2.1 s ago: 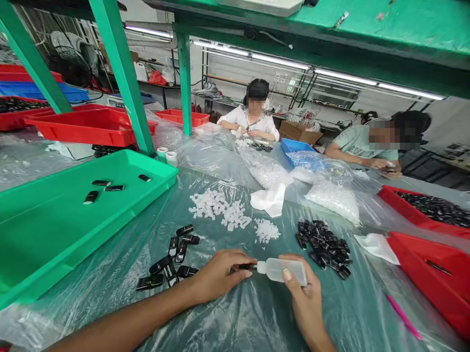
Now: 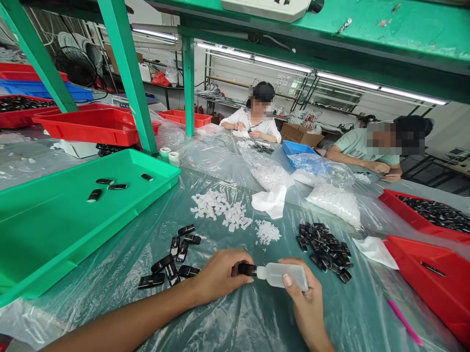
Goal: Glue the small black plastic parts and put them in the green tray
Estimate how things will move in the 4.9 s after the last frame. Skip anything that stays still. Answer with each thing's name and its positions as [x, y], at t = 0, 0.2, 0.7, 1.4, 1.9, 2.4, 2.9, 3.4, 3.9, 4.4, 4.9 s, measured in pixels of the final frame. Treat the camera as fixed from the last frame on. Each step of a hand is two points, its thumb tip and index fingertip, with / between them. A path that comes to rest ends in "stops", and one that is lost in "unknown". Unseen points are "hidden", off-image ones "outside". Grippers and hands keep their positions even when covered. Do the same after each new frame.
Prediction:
translucent glue bottle: [284, 276] [283, 275] [287, 268] [284, 271] [284, 277] [287, 271] [287, 256] [290, 257] [289, 259] [284, 269] [277, 273]
left hand: [256, 280]/[255, 274] [257, 283]/[253, 271] [257, 277]/[264, 270] [257, 280]/[257, 271] [257, 281]/[254, 273] [256, 277]/[258, 267] [254, 275]/[259, 270] [257, 284]/[251, 273] [254, 272]/[257, 268] [254, 272]/[249, 265] [247, 270]/[246, 266]
right hand: [283, 274]/[281, 267] [283, 275]/[280, 265] [295, 262]/[282, 262] [286, 265]/[279, 263] [282, 276]/[282, 269] [292, 264]/[281, 261] [282, 261]/[286, 247] [283, 260]/[289, 252] [287, 261]/[283, 248] [287, 265]/[277, 258] [277, 268]/[271, 262]

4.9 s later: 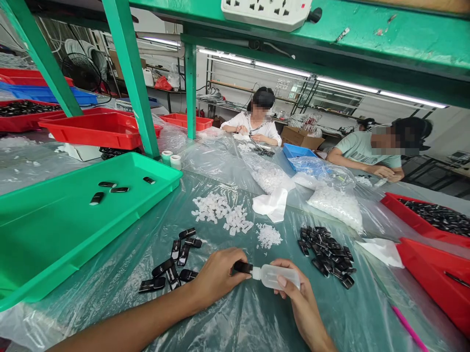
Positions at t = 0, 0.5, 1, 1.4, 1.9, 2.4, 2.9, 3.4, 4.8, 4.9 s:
translucent glue bottle: [278, 278] [277, 279] [280, 277] [281, 278] [288, 260] [284, 264] stops
small black plastic part: [242, 267] [242, 268] [244, 268] [246, 267] [247, 266] [248, 276] [251, 301] [250, 282] [240, 255] [241, 256]
tiny white plastic insert: hidden hidden hidden hidden hidden hidden hidden [250, 241] [247, 255] [248, 255]
left hand: [248, 275]/[247, 271] [250, 278]/[247, 271] [254, 278]/[250, 270] [254, 275]/[254, 269] [255, 275]/[257, 267] [257, 285]/[260, 279] [258, 319]/[265, 308] [259, 291]/[260, 290] [250, 258]/[245, 273] [250, 259]/[246, 274]
right hand: [279, 273]/[272, 267] [278, 276]/[272, 268] [279, 275]/[276, 268] [282, 274]/[276, 267] [283, 264]/[289, 250] [299, 263]/[308, 253] [249, 234]/[242, 232] [253, 242]/[251, 240] [264, 258]/[258, 244] [264, 260]/[256, 248]

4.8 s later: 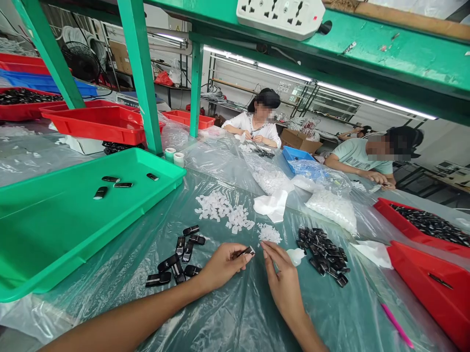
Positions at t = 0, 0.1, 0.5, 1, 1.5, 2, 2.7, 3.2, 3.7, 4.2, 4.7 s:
small black plastic part: [245, 252] [246, 253] [248, 255] [249, 254] [251, 256] [251, 258] [252, 263] [253, 267] [252, 270] [247, 271] [238, 241]
tiny white plastic insert: [252, 252] [252, 252] [254, 253] [256, 253] [257, 256] [258, 257] [263, 264] [264, 269] [264, 273] hidden hidden
left hand: [255, 255]/[249, 270] [254, 256]/[250, 271] [255, 259]/[255, 270] [257, 259]/[256, 268] [258, 260]/[260, 271] [258, 261]/[265, 267] [261, 268]/[271, 270] [263, 274]/[272, 274] [263, 277]/[270, 285] [260, 278]/[262, 287] [248, 244]/[251, 240]
right hand: [267, 256]/[260, 242] [266, 258]/[258, 246] [270, 261]/[259, 250] [262, 267]/[252, 261] [264, 262]/[262, 258] [264, 264]/[259, 259] [270, 268]/[263, 264] [269, 268]/[264, 265] [266, 272]/[262, 269] [262, 272]/[260, 269] [270, 266]/[263, 264]

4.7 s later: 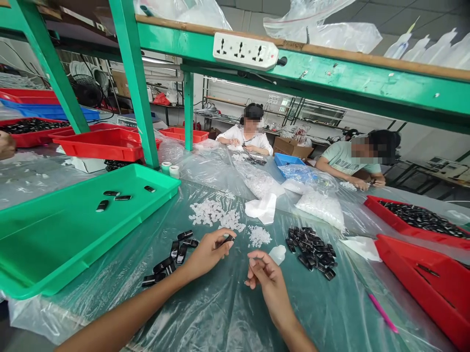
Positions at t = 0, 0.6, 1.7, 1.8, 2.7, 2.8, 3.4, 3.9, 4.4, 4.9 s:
translucent glue bottle: [277, 255] [277, 255] [277, 255] [277, 255] [277, 255] [277, 255] [277, 255] [277, 255] [270, 254] [268, 246]
small black plastic part: [225, 240] [154, 193] hidden hidden hidden hidden hidden hidden hidden hidden
small black plastic part: [191, 242] [191, 242] [192, 249] [190, 248] [223, 250] [228, 254] [233, 253] [223, 250] [225, 248] [231, 255]
left hand: [234, 241]/[237, 238] [162, 191]/[165, 186] [198, 263]/[212, 242] [198, 258]/[210, 241] [232, 258]/[237, 249] [234, 263]/[243, 251] [238, 258]/[249, 252] [234, 239]/[232, 252] [232, 255]/[238, 251] [236, 259]/[245, 252]
right hand: [252, 259]/[248, 259] [243, 270]/[236, 270] [252, 292]/[249, 304] [252, 292]/[250, 305] [263, 278]/[259, 296] [279, 268]/[273, 278] [303, 240]/[290, 238] [284, 274]/[280, 261] [270, 262]/[269, 257] [268, 255]/[264, 245]

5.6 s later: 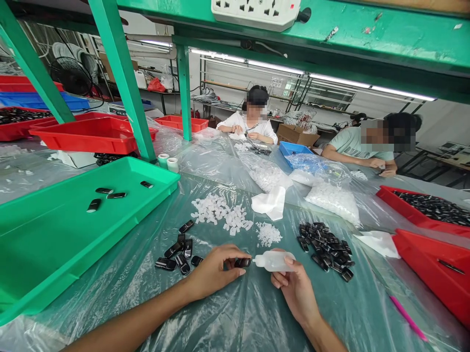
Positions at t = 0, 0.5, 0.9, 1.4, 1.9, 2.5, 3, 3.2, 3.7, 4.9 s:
translucent glue bottle: [276, 261] [274, 266] [275, 267] [272, 271] stops
left hand: [247, 270]/[256, 257] [246, 270]/[255, 261] [247, 270]/[255, 261] [246, 274]/[245, 270] [246, 270]/[256, 262] [245, 270]/[252, 261] [245, 271]/[253, 263] stops
right hand: [285, 255]/[273, 253] [278, 262]/[271, 258] [279, 264]/[272, 258] [277, 271]/[271, 264] [279, 270]/[274, 261] stops

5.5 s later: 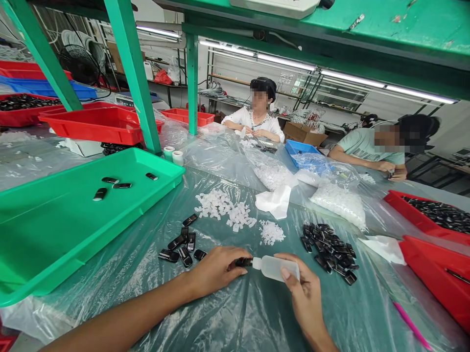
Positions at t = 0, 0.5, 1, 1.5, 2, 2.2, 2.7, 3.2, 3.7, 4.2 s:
left hand: [249, 271]/[256, 261] [250, 266]/[256, 259] [249, 266]/[257, 259] [250, 267]/[257, 260] [249, 267]/[255, 261] [249, 269]/[255, 261] [249, 268]/[252, 261] [246, 266]/[245, 265] stops
right hand: [282, 266]/[276, 260] [291, 263]/[281, 257] [286, 265]/[278, 258] [284, 268]/[278, 260] [280, 274]/[278, 263] [280, 275]/[278, 263] [287, 264]/[278, 259] [290, 261]/[278, 257] [289, 261]/[276, 257] [283, 266]/[276, 260]

